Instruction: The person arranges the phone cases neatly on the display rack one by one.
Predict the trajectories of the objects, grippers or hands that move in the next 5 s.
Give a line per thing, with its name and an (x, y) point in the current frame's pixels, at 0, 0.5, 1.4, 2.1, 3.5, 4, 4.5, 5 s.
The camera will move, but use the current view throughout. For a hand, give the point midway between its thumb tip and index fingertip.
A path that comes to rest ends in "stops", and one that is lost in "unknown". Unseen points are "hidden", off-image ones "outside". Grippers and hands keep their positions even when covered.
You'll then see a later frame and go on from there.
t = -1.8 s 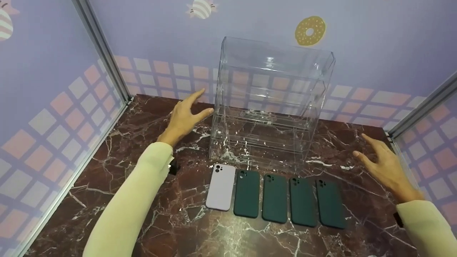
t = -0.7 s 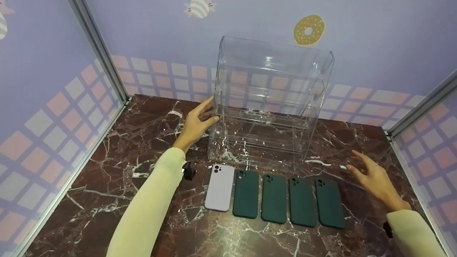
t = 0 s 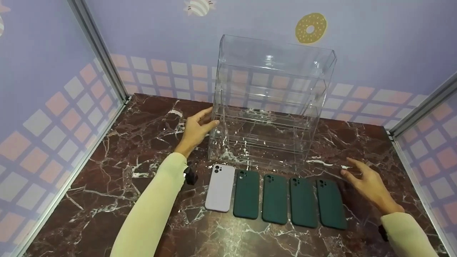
dark green phone case: (332, 204) (332, 204) (332, 204) (331, 205) (334, 176) (328, 150) (327, 118) (325, 80)
right hand: (341, 161) (334, 169) (328, 183) (328, 184) (339, 154) (338, 130) (338, 100) (338, 58)

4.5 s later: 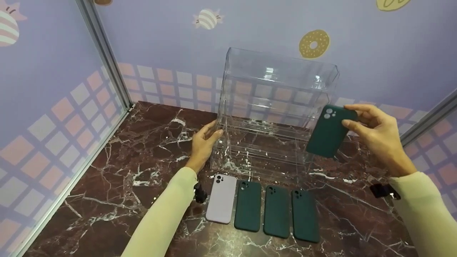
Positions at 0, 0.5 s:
dark green phone case: (331, 131) (330, 94)
right hand: (342, 113) (341, 74)

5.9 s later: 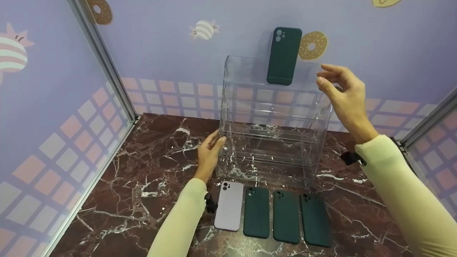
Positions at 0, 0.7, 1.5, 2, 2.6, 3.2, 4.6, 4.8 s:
dark green phone case: (316, 220) (316, 220) (316, 220) (316, 220) (316, 220) (315, 221) (322, 192) (319, 181)
right hand: (317, 70) (324, 119) (326, 163) (320, 181) (316, 195) (316, 200) (328, 169) (328, 158)

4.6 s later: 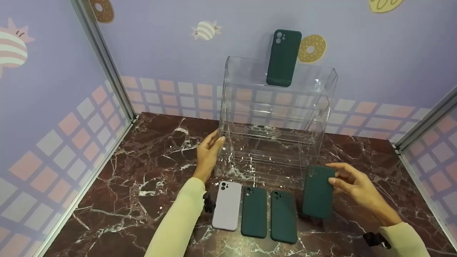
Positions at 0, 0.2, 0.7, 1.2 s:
dark green phone case: (319, 192) (317, 181) (315, 143) (312, 110)
right hand: (325, 170) (325, 159) (326, 124) (323, 92)

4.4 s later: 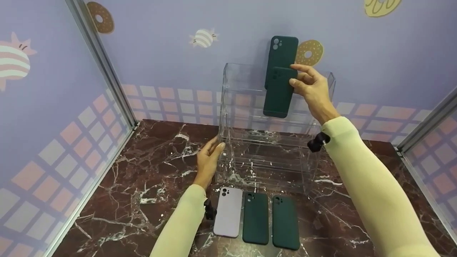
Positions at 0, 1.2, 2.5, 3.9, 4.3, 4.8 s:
right hand: (288, 71) (287, 69) (300, 120) (292, 194) (291, 200) (288, 203)

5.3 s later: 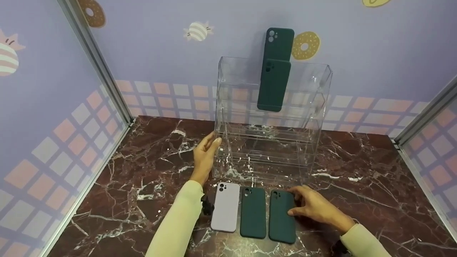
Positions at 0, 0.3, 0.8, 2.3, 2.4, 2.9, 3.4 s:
dark green phone case: (282, 216) (282, 217) (285, 216) (291, 126) (290, 122) (285, 103) (280, 103)
right hand: (284, 198) (284, 199) (287, 196) (302, 108) (301, 103) (295, 84) (289, 86)

